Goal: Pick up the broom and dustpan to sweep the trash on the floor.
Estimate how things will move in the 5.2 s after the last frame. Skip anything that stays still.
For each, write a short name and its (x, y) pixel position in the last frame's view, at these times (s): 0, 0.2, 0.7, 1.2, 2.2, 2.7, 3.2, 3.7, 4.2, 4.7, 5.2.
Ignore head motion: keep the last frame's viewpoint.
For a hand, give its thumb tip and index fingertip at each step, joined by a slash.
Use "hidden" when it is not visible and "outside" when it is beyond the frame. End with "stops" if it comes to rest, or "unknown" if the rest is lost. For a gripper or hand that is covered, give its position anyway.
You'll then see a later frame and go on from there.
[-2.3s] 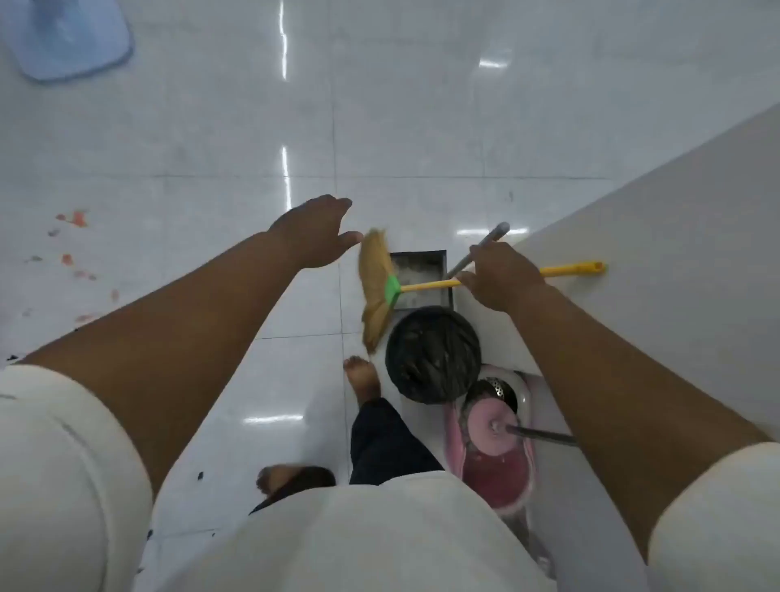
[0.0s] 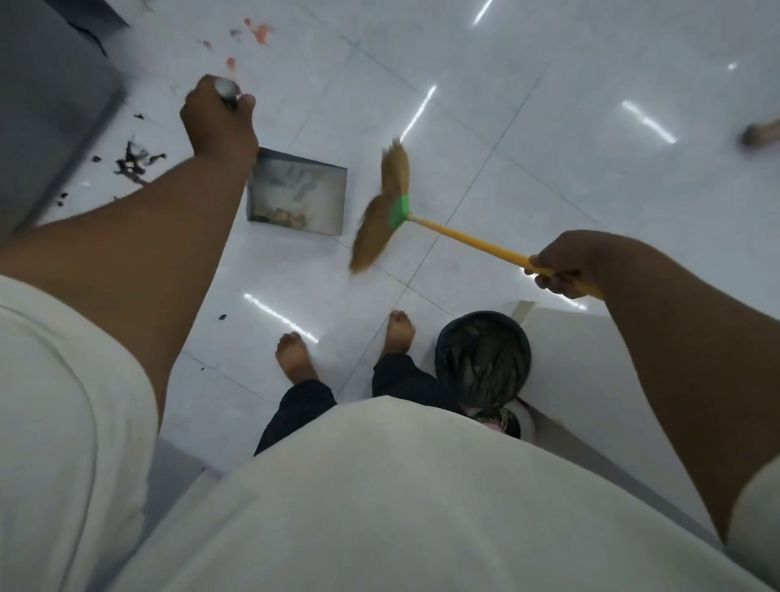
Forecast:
grass broom with yellow handle: (409, 217) (394, 179) (328, 182) (262, 220) (108, 426) (30, 307) outside outside (32, 129) outside outside
long-handled metal dustpan: (296, 193) (264, 215) (245, 280) (202, 344) (112, 508) (63, 446) (47, 278) (42, 241) (59, 244) (50, 247) (47, 250)
pile of black and white paper scraps: (136, 162) (136, 162) (136, 162) (136, 162) (136, 162) (136, 162) (136, 162) outside outside outside outside
left hand: (245, 92)/(241, 101) (193, 110)/(188, 122) (112, 212)/(94, 212) (64, 362)/(54, 365) (24, 572)/(9, 582) outside outside outside outside outside outside
right hand: (537, 262)/(533, 278) (506, 249)/(498, 266) (405, 239)/(400, 257) (342, 252)/(338, 266) (184, 429)/(174, 443) (143, 313)/(135, 334) (87, 137)/(83, 151) (103, 161)/(109, 176) (147, 151)/(143, 164) (130, 152)/(136, 170) (108, 195)/(115, 216)

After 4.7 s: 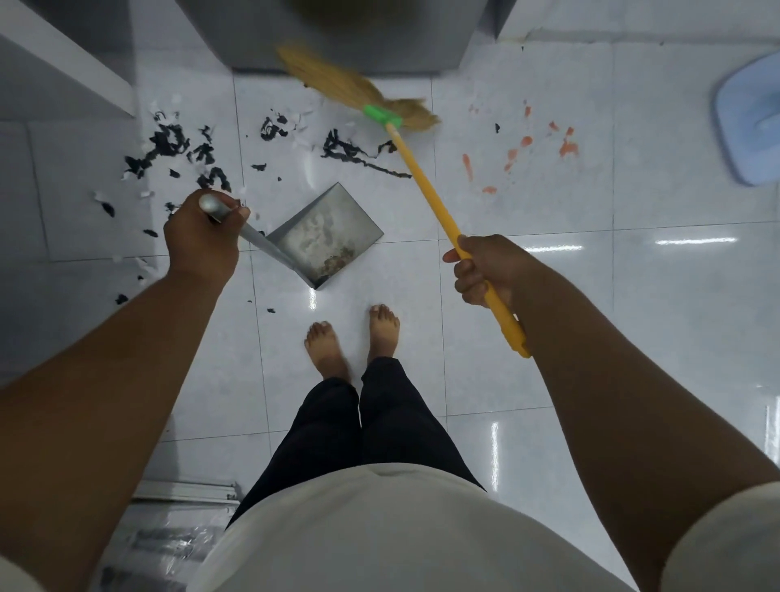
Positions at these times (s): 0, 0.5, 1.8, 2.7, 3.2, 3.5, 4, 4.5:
grass broom with yellow handle: (389, 126) (320, 144) (560, 119) (396, 146) (407, 80) (318, 118) (336, 84) (270, 157)
long-handled metal dustpan: (323, 236) (320, 238) (440, 206) (380, 222) (320, 244) (305, 248) (281, 259) (261, 274)
pile of black and white paper scraps: (204, 153) (195, 152) (310, 131) (256, 150) (218, 160) (207, 165) (183, 162) (166, 188)
left hand: (244, 211)/(237, 210) (248, 205)/(240, 204) (368, 183)/(361, 182) (301, 223)/(294, 219) (244, 260)/(239, 264) (225, 282)/(216, 281) (205, 305)/(198, 307) (186, 315)/(176, 317)
right hand: (459, 242)/(448, 259) (413, 265)/(400, 285) (617, 209)/(606, 223) (482, 212)/(476, 232) (479, 135)/(473, 153) (402, 157)/(396, 177) (413, 133)/(408, 149) (398, 193)/(396, 216)

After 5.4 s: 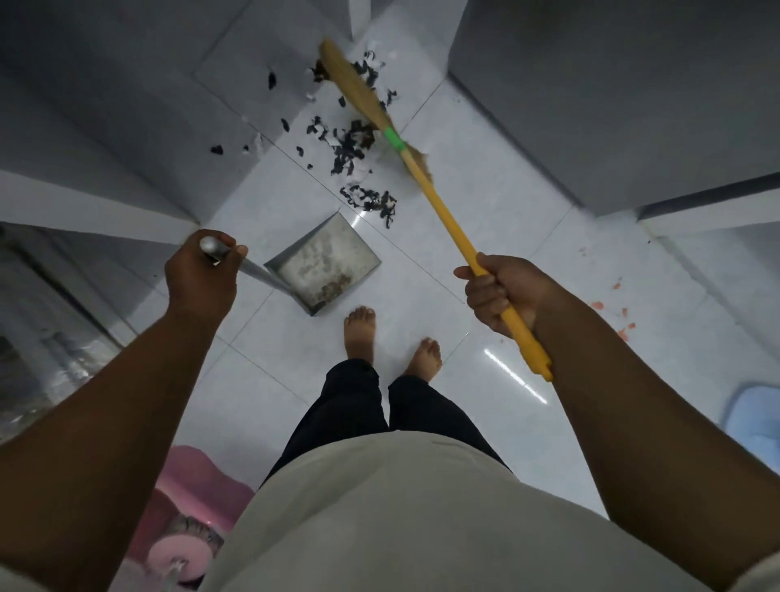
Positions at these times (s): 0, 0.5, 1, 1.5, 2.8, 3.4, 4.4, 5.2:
grass broom with yellow handle: (400, 148) (458, 153) (478, 201) (431, 240) (298, 243) (263, 147) (229, 80) (251, 77)
long-handled metal dustpan: (321, 264) (285, 245) (307, 260) (294, 284) (188, 358) (209, 270) (229, 190) (243, 175)
pile of black and white paper scraps: (352, 142) (354, 127) (354, 127) (365, 142) (289, 160) (260, 117) (272, 70) (302, 79)
left hand: (245, 249)/(235, 247) (191, 242)/(183, 241) (208, 254)/(197, 251) (179, 303)/(173, 306) (73, 380)/(56, 390) (114, 282)/(102, 286) (171, 192)/(166, 185) (182, 184)/(180, 177)
right hand: (475, 259)/(461, 274) (517, 242)/(506, 257) (583, 288)/(577, 312) (513, 288)/(514, 293) (368, 290)/(359, 297) (378, 230)/(376, 249) (286, 118)/(282, 111) (334, 124)/(335, 123)

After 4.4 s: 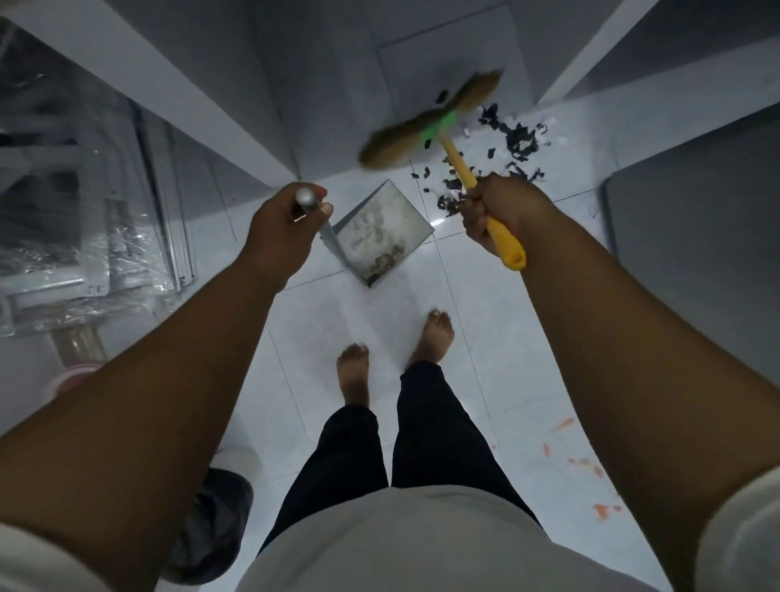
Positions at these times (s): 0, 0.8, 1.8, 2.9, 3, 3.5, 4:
grass broom with yellow handle: (445, 138) (464, 144) (519, 177) (499, 163) (515, 158) (581, 156) (641, 177)
long-handled metal dustpan: (378, 232) (399, 227) (409, 218) (376, 211) (383, 213) (427, 229) (458, 251)
pile of black and white paper scraps: (494, 159) (509, 173) (522, 185) (495, 181) (503, 181) (525, 200) (525, 200)
left hand: (327, 206)/(326, 196) (341, 205)/(344, 197) (322, 201)/(325, 192) (284, 188)/(288, 181) (292, 191)/(297, 184) (330, 192)/(336, 185) (373, 199)/(373, 195)
right hand: (470, 198)/(474, 194) (508, 228)/(511, 229) (557, 266)/(559, 269) (531, 248)/(531, 251) (555, 261)/(548, 265) (597, 216)/(598, 217) (640, 290)/(628, 289)

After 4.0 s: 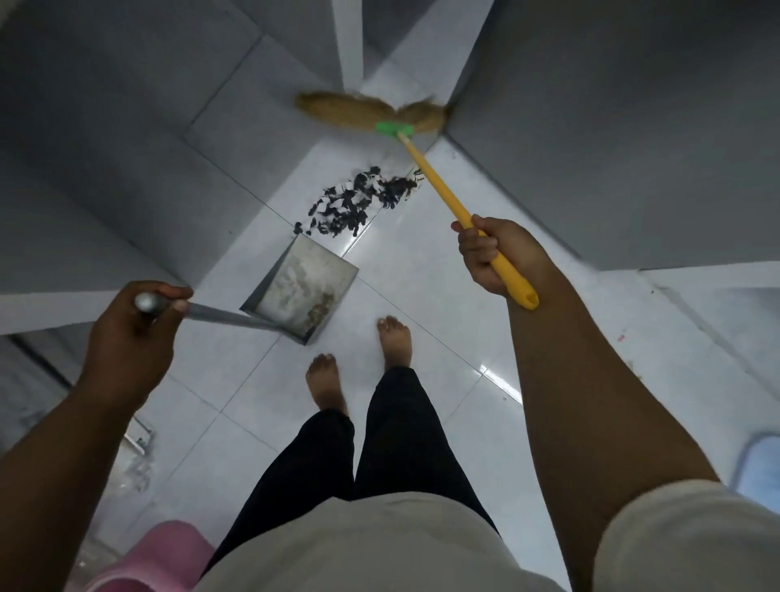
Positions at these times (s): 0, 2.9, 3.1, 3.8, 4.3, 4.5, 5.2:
grass broom with yellow handle: (400, 136) (387, 149) (380, 176) (529, 271) (447, 229) (448, 236) (331, 235)
long-handled metal dustpan: (299, 289) (281, 189) (242, 229) (316, 296) (288, 300) (278, 294) (192, 312)
pile of black and white paper scraps: (357, 201) (351, 163) (333, 182) (346, 210) (346, 210) (346, 210) (279, 229)
left hand: (182, 302)/(178, 298) (147, 219)/(146, 212) (118, 249)/(111, 243) (193, 296)/(186, 291) (170, 308)/(164, 303) (154, 309)/(154, 302) (62, 335)/(60, 328)
right hand: (468, 223)/(457, 228) (402, 243)/(391, 240) (400, 276)/(387, 276) (524, 311)/(527, 310) (464, 301)/(450, 301) (470, 340)/(450, 336) (350, 304)/(336, 304)

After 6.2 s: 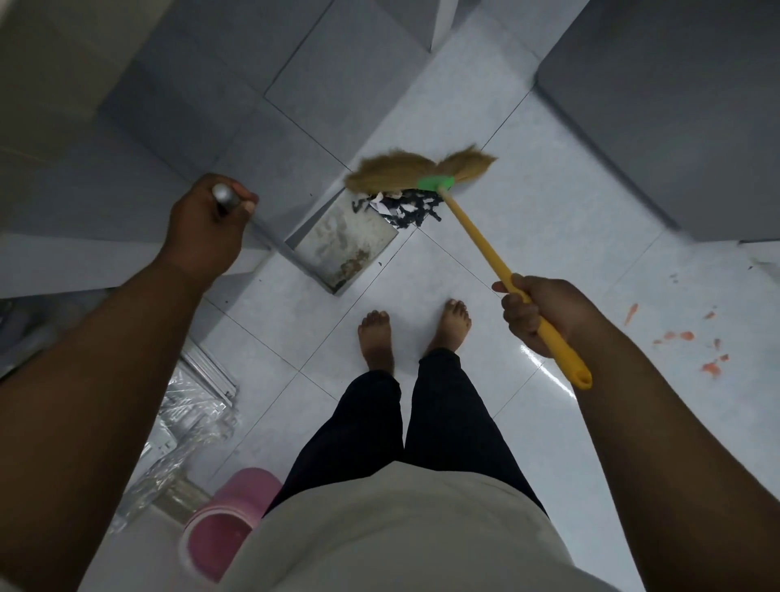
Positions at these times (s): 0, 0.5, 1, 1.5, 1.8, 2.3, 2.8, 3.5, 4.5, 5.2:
grass broom with yellow handle: (442, 192) (515, 194) (429, 233) (463, 214) (482, 244) (385, 296) (439, 237) (406, 331) (400, 359) (347, 334)
long-handled metal dustpan: (340, 240) (351, 236) (348, 243) (332, 255) (325, 274) (317, 289) (307, 306) (322, 360) (290, 409) (266, 395)
pile of black and white paper scraps: (402, 206) (412, 201) (389, 232) (364, 253) (364, 253) (307, 307) (314, 307) (327, 349) (299, 396) (276, 384)
left hand: (250, 208)/(251, 198) (258, 191)/(260, 181) (269, 203)/(269, 195) (233, 232)/(229, 224) (233, 251)/(228, 243) (233, 253)/(230, 246) (212, 312)/(207, 306) (221, 363)/(215, 365) (198, 414)/(190, 419) (177, 410)/(164, 416)
right hand: (512, 280)/(496, 290) (551, 271)/(536, 274) (482, 328)/(470, 337) (555, 334)/(531, 339) (529, 333)/(510, 337) (503, 411)/(476, 422) (544, 331)/(520, 340) (525, 420)/(503, 431) (501, 452)/(478, 464) (413, 385)/(404, 401)

